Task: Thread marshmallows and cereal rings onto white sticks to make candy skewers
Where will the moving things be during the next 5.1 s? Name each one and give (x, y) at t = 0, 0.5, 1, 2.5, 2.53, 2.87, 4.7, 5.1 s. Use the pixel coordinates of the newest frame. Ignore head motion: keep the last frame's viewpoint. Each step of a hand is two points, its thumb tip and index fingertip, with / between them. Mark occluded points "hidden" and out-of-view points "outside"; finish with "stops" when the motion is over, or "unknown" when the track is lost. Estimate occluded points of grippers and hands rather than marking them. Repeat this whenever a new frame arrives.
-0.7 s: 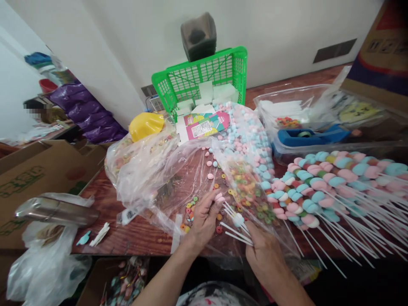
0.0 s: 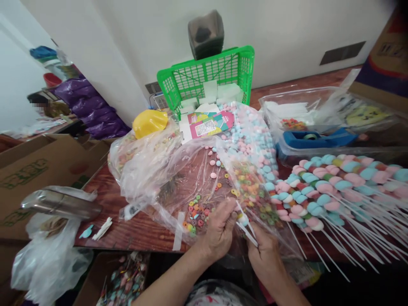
bunch of white sticks: (249, 235) (263, 218) (273, 215) (245, 233) (245, 233) (242, 235) (249, 231) (246, 235)
candy skewer: (243, 220) (253, 211) (259, 208) (241, 217) stops
pink marshmallow: (235, 205) (248, 200) (256, 196) (233, 208) stops
left hand: (235, 216)/(245, 203) (225, 199)/(229, 186) (230, 184)/(234, 184) (220, 199)/(217, 190) (220, 200)/(218, 191) (219, 199)/(215, 190) (214, 164)/(217, 166) (215, 185)/(216, 180)
right hand: (252, 234)/(239, 230) (256, 222)/(250, 221) (260, 217)/(259, 229) (256, 233)/(242, 227) (256, 233)/(243, 227) (257, 236)/(244, 229) (253, 226)/(241, 217) (253, 229)/(240, 223)

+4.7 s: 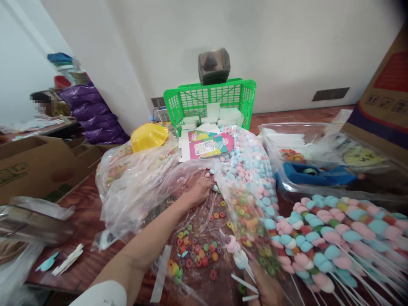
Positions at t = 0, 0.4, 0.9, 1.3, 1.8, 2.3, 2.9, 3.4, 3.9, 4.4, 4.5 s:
bunch of white sticks: (247, 284) (245, 291) (240, 300) (238, 292) (234, 298) (235, 298) (239, 292) outside outside hidden hidden
candy skewer: (240, 258) (238, 262) (238, 270) (239, 269) (237, 274) (235, 273) (231, 272) (225, 284) (244, 290) outside outside
pink marshmallow: (233, 245) (230, 248) (229, 255) (228, 256) (228, 256) (227, 256) (226, 253) (216, 261) hidden hidden hidden
pink marshmallow: hidden (211, 221) (212, 240) (213, 243) (214, 242) (219, 250) (208, 253) (206, 257) (232, 249) hidden hidden
left hand: (212, 189)/(215, 193) (212, 220)/(213, 213) (214, 240)/(216, 231) (215, 239)/(217, 227) (217, 239)/(218, 230) (222, 247)/(229, 245) (209, 246)/(215, 249) (210, 247)/(209, 262) (240, 233)/(237, 245) (230, 251)/(230, 234) (227, 254)/(227, 238)
right hand: (252, 276)/(239, 262) (253, 284)/(238, 272) (260, 299)/(241, 281) (262, 302)/(244, 285) (259, 304)/(244, 299) (251, 303)/(235, 297) (251, 295)/(232, 278) outside/(222, 305) outside outside/(387, 250) outside/(393, 254)

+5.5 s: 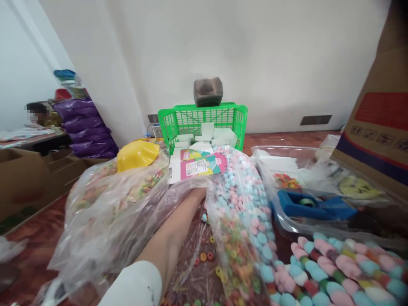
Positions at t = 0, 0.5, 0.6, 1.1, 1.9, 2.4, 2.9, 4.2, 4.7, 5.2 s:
blue marshmallow: hidden hidden hidden hidden (194, 295) outside outside outside outside outside

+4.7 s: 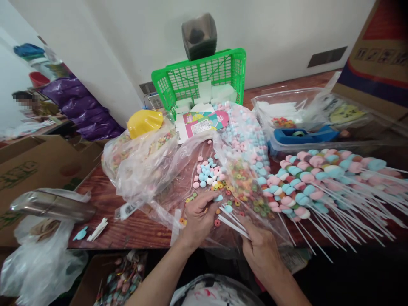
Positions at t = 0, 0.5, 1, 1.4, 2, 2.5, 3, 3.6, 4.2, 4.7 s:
bunch of white sticks: (236, 225) (233, 236) (240, 230) (238, 230) (241, 227) (274, 215) (265, 208) (253, 217) (248, 219) (238, 224)
candy skewer: (228, 209) (226, 211) (229, 211) (227, 212) (225, 212) (260, 204) (256, 199) (246, 204) (241, 205) (233, 209)
blue marshmallow: (228, 209) (226, 211) (230, 211) (227, 212) (225, 212) (261, 205) (256, 200) (247, 206) (243, 207) (235, 211)
blue marshmallow: (219, 198) (221, 199) (222, 200) (220, 203) (219, 205) (257, 199) (254, 196) (244, 202) (239, 203) (231, 208)
left hand: (220, 203)/(221, 195) (222, 201)/(221, 192) (225, 208)/(224, 196) (220, 209)/(225, 199) (220, 209)/(221, 202) (221, 209)/(224, 194) (213, 188)/(215, 190) (202, 193)/(205, 193) (211, 198)/(212, 201) (218, 202)/(216, 194)
right hand: (249, 230)/(233, 215) (241, 236)/(225, 221) (240, 231)/(227, 221) (237, 232)/(223, 222) (234, 231)/(232, 245) (256, 216)/(251, 220) (256, 212)/(250, 208) (255, 220)/(245, 211) (251, 220)/(242, 211) (252, 227)/(238, 215)

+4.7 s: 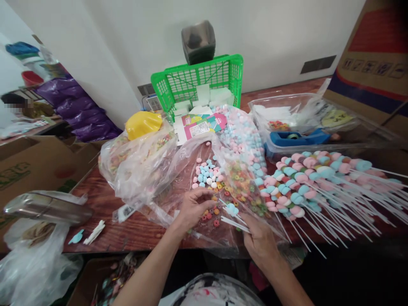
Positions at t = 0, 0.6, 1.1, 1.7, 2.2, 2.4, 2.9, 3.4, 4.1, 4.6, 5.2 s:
bunch of white sticks: (237, 224) (235, 225) (237, 227) (239, 235) (262, 215) (255, 211) (249, 216) (248, 217) (239, 228) (234, 230) (224, 238)
candy skewer: (232, 209) (231, 212) (232, 214) (235, 216) (253, 207) (248, 206) (243, 207) (241, 208) (236, 215) (236, 216) (227, 221)
blue marshmallow: (234, 211) (233, 214) (234, 215) (236, 217) (254, 209) (249, 208) (244, 209) (243, 209) (237, 216) (238, 218) (228, 225)
blue marshmallow: (230, 207) (229, 210) (230, 211) (233, 215) (252, 205) (247, 204) (241, 205) (240, 206) (234, 214) (235, 215) (226, 220)
pink marshmallow: hidden hidden hidden hidden hidden hidden hidden hidden (210, 192) (217, 196) (222, 199)
cereal ring: (215, 198) (216, 202) (219, 207) (228, 213) (251, 201) (245, 200) hidden hidden (231, 211) (229, 211) (224, 215)
left hand: (217, 202)/(215, 194) (220, 207)/(218, 203) (217, 202)/(218, 194) (233, 217)/(234, 211) (205, 191)/(206, 187) (191, 185)/(194, 185) (195, 184)/(195, 186) unknown
right hand: (250, 225)/(236, 215) (251, 226)/(237, 218) (249, 225)/(235, 213) (252, 237)/(235, 220) (256, 218)/(248, 212) (250, 216)/(244, 213) (248, 218)/(240, 214) (248, 219)/(239, 213) (249, 228)/(237, 226) (254, 234)/(239, 226) (244, 240)/(231, 236)

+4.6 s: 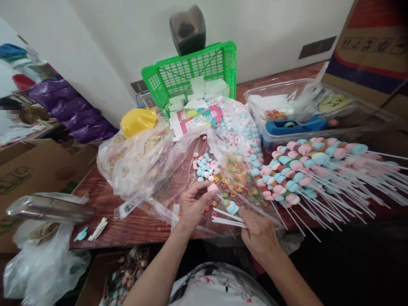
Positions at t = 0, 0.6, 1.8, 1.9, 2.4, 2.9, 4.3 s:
bunch of white sticks: (231, 220) (220, 228) (258, 202) (253, 203) (245, 207) (236, 214) (237, 227)
candy skewer: (232, 207) (223, 212) (249, 196) (245, 196) (238, 198) (233, 203) (231, 211)
blue marshmallow: (234, 209) (224, 216) (250, 199) (246, 199) (240, 201) (235, 205) (234, 213)
blue marshmallow: (231, 206) (222, 212) (248, 196) (245, 196) (237, 198) (233, 202) (232, 211)
pink marshmallow: (212, 189) (217, 191) (245, 185) (241, 186) (232, 190) (224, 196) (226, 206)
cereal ring: (226, 202) (220, 206) (247, 192) (244, 193) (235, 196) (229, 200) (230, 209)
left hand: (215, 193)/(211, 184) (218, 195)/(217, 191) (208, 185)/(210, 178) (207, 183)/(210, 184) (208, 187)/(211, 189) (212, 191)/(214, 183) (223, 203)/(225, 199)
right hand: (250, 223)/(235, 217) (240, 230)/(228, 226) (250, 206)/(244, 207) (247, 205)/(242, 208) (244, 209)/(236, 206) (246, 215)/(237, 216) (245, 223)/(230, 217)

